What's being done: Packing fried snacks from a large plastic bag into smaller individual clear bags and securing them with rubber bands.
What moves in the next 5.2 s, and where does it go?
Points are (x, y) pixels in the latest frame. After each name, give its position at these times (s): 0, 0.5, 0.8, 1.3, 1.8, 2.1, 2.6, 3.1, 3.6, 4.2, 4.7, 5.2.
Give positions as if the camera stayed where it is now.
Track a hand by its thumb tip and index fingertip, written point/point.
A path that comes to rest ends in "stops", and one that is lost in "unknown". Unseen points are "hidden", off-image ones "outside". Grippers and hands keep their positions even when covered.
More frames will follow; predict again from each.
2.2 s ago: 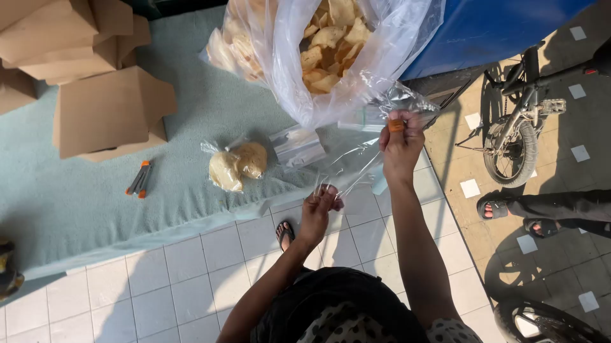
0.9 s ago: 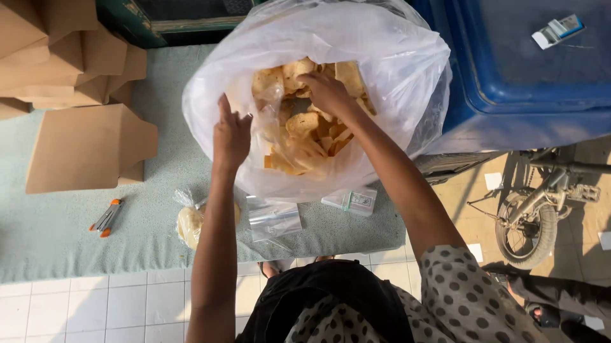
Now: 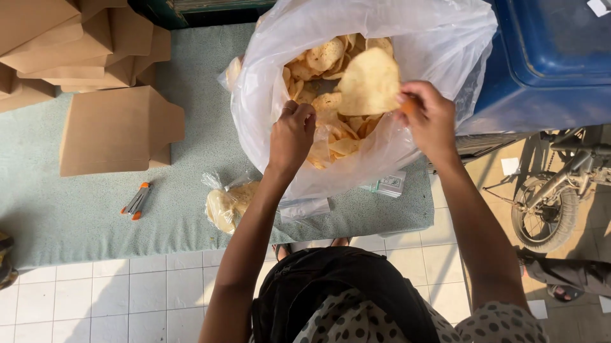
small clear plastic bag: (323, 133) (327, 137) (338, 117) (315, 126) (315, 127) (345, 108) (360, 121) (346, 135) (358, 126) (336, 151) (335, 165) (343, 178)
fried cracker: (368, 83) (361, 131) (347, 126) (319, 122) (324, 131) (365, 127) (367, 143) (358, 161) (366, 146) (339, 150) (332, 162) (330, 205)
left hand: (311, 116)/(309, 116) (319, 110)/(324, 104) (316, 105)/(324, 102) (347, 136)/(350, 125) (344, 136)/(340, 126) (331, 149)/(338, 155) (332, 157)/(328, 165) (319, 143)/(322, 143) (341, 155)/(346, 164) (334, 174)/(332, 165) (333, 170)/(319, 116) (356, 175)/(359, 171)
right hand: (400, 97)/(400, 92) (392, 162)/(398, 159) (382, 158)/(385, 153) (368, 157)/(364, 146) (359, 158)/(362, 150) (391, 156)/(390, 152) (378, 180)/(386, 178) (368, 190)/(377, 183) (362, 178)/(366, 173) (350, 174)/(346, 154) (379, 147)/(372, 145) (355, 198)/(352, 170)

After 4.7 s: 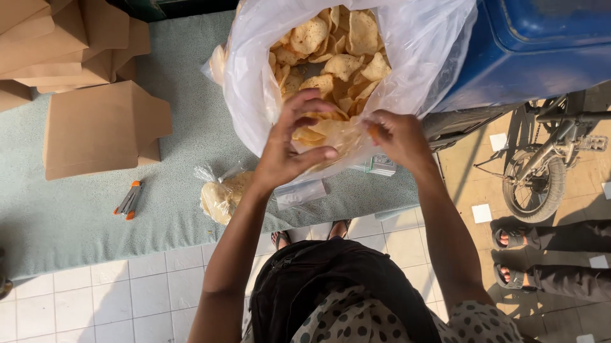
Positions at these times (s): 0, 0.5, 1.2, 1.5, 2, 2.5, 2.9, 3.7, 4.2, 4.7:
small clear plastic bag: (334, 141) (340, 155) (349, 133) (362, 191) (373, 164) (360, 160) (348, 173) (305, 185) (211, 173) (248, 157)
fried cracker: (330, 139) (329, 183) (344, 144) (363, 198) (378, 162) (362, 152) (342, 165) (302, 190) (209, 173) (249, 157)
left hand: (333, 144)/(315, 89) (355, 151)/(357, 147) (360, 125)/(360, 119) (359, 170)/(365, 163) (339, 158)/(344, 148) (350, 171)/(356, 159) (343, 175)/(343, 165) (284, 174)/(289, 172) (242, 172)/(237, 172) (269, 187)/(271, 173)
right hand: (376, 121)/(369, 120) (358, 171)/(353, 142) (388, 141)/(376, 140) (366, 153)/(367, 148) (344, 175)/(351, 151) (350, 175)/(364, 159) (349, 173)/(373, 159) (290, 170)/(288, 167) (291, 210)/(287, 196) (287, 202)/(285, 190)

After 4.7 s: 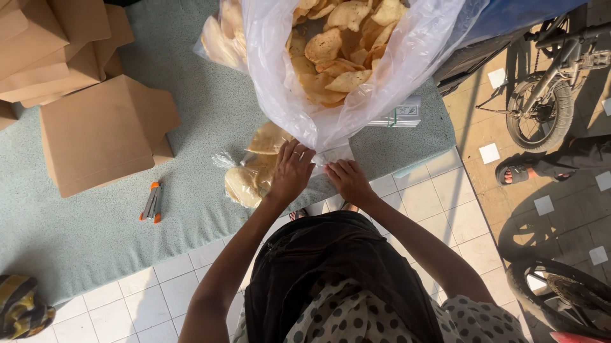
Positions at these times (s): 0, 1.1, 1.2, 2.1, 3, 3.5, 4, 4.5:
small clear plastic bag: hidden hidden hidden (350, 153) (415, 115) (455, 89) (457, 84) (452, 103)
left hand: (313, 165)/(313, 150) (350, 169)/(352, 159) (347, 162)/(348, 155) (343, 153)/(325, 145) (323, 162)/(306, 153) (362, 169)/(365, 152) (347, 153)/(346, 168) (397, 131)/(400, 122)
right hand: (330, 178)/(327, 166) (358, 167)/(361, 162) (360, 163)/(360, 156) (363, 150)/(372, 148) (463, 91)/(457, 95) (505, 74)/(498, 77) (499, 73)/(495, 78) (505, 98)/(500, 101)

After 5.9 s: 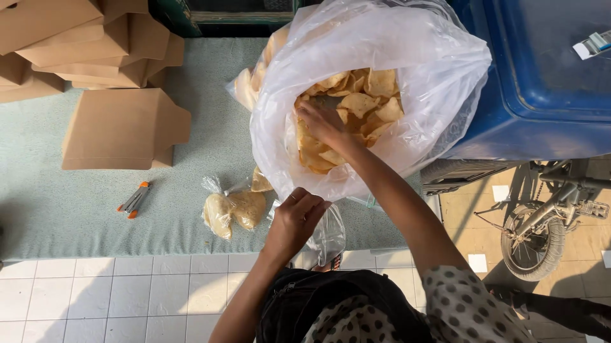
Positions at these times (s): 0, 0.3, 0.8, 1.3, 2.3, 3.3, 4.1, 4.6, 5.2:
small clear plastic bag: (322, 233) (321, 224) (348, 153) (340, 138) (386, 130) (352, 150) (377, 220) (367, 202) (359, 209)
fried cracker: hidden (314, 120) (407, 170) (356, 152) (381, 157) (363, 161) (340, 208) (325, 237) (348, 212)
left hand: (325, 207)/(322, 202) (322, 198)/(327, 188) (352, 127)/(351, 122) (374, 155)/(377, 148) (357, 164)/(352, 147) (364, 211)/(366, 209) (374, 257)/(376, 259) (363, 232)/(361, 234) (360, 203)/(362, 198)
right hand: (306, 117)/(300, 111) (325, 121)/(324, 117) (454, 179)/(452, 171) (384, 176)/(385, 169) (406, 180)/(423, 169) (382, 187)/(420, 164) (357, 200)/(353, 192) (347, 230)/(346, 198) (389, 229)/(376, 236)

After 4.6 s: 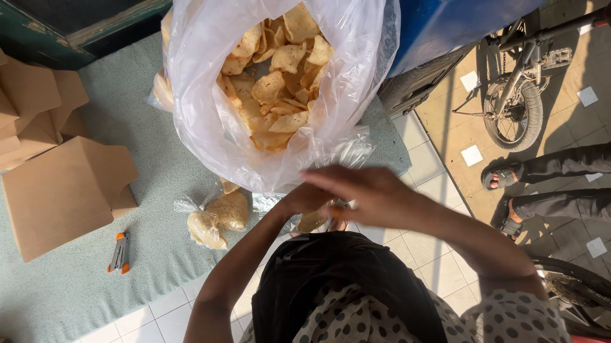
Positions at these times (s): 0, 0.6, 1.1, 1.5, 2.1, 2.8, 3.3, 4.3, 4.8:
small clear plastic bag: (336, 167) (330, 177) (339, 150) (360, 134) (352, 163) (337, 169) (354, 191) (342, 155) (336, 176)
fried cracker: (312, 219) (322, 185) (345, 155) (364, 129) (365, 177) (329, 182) (359, 196) (334, 149) (340, 181)
left hand: (347, 195)/(346, 197) (329, 171)/(329, 165) (344, 152)/(347, 144) (340, 155)/(345, 140) (363, 169)/(355, 140) (339, 168)/(343, 158) (339, 182)/(342, 172) (340, 165)/(336, 154) (332, 165)/(332, 164)
right hand: (327, 205)/(310, 176) (368, 183)/(358, 194) (351, 166)/(355, 158) (347, 161)/(349, 146) (361, 155)/(366, 141) (378, 178)/(362, 182) (353, 175)/(352, 170) (346, 165)/(355, 146) (340, 177)/(337, 163)

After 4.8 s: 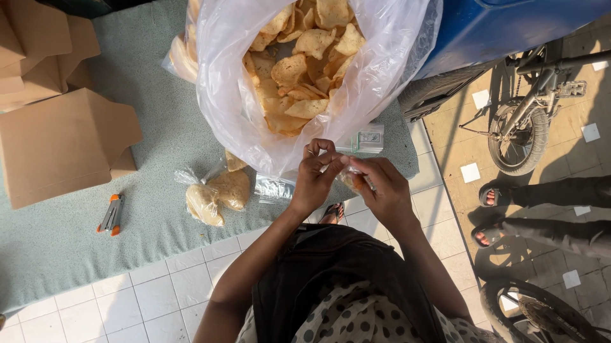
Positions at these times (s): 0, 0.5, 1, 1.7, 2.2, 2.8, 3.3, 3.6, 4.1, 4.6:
small clear plastic bag: (348, 174) (296, 225) (206, 160) (206, 154) stops
fried cracker: (351, 180) (297, 235) (212, 157) (207, 150) stops
small clear plastic bag: hidden hidden hidden (374, 152) (381, 150) (347, 184) (346, 195) (338, 173) (309, 187) (313, 154)
left hand: (347, 163)/(346, 161) (297, 194)/(297, 195) (224, 160)/(205, 149) (333, 175)/(341, 165) (318, 132)/(320, 153) (349, 163)/(336, 173) (360, 174)/(346, 174) (323, 163)/(324, 156) (284, 182)/(284, 173) (307, 128)/(304, 123)
right hand: (354, 177)/(354, 162) (309, 171)/(308, 164) (299, 180)/(300, 177) (406, 141)/(397, 143) (443, 151)/(433, 154) (368, 177)/(377, 169) (363, 177)/(365, 170) (362, 152)/(360, 148) (254, 84)/(251, 80) (394, 67)/(387, 67)

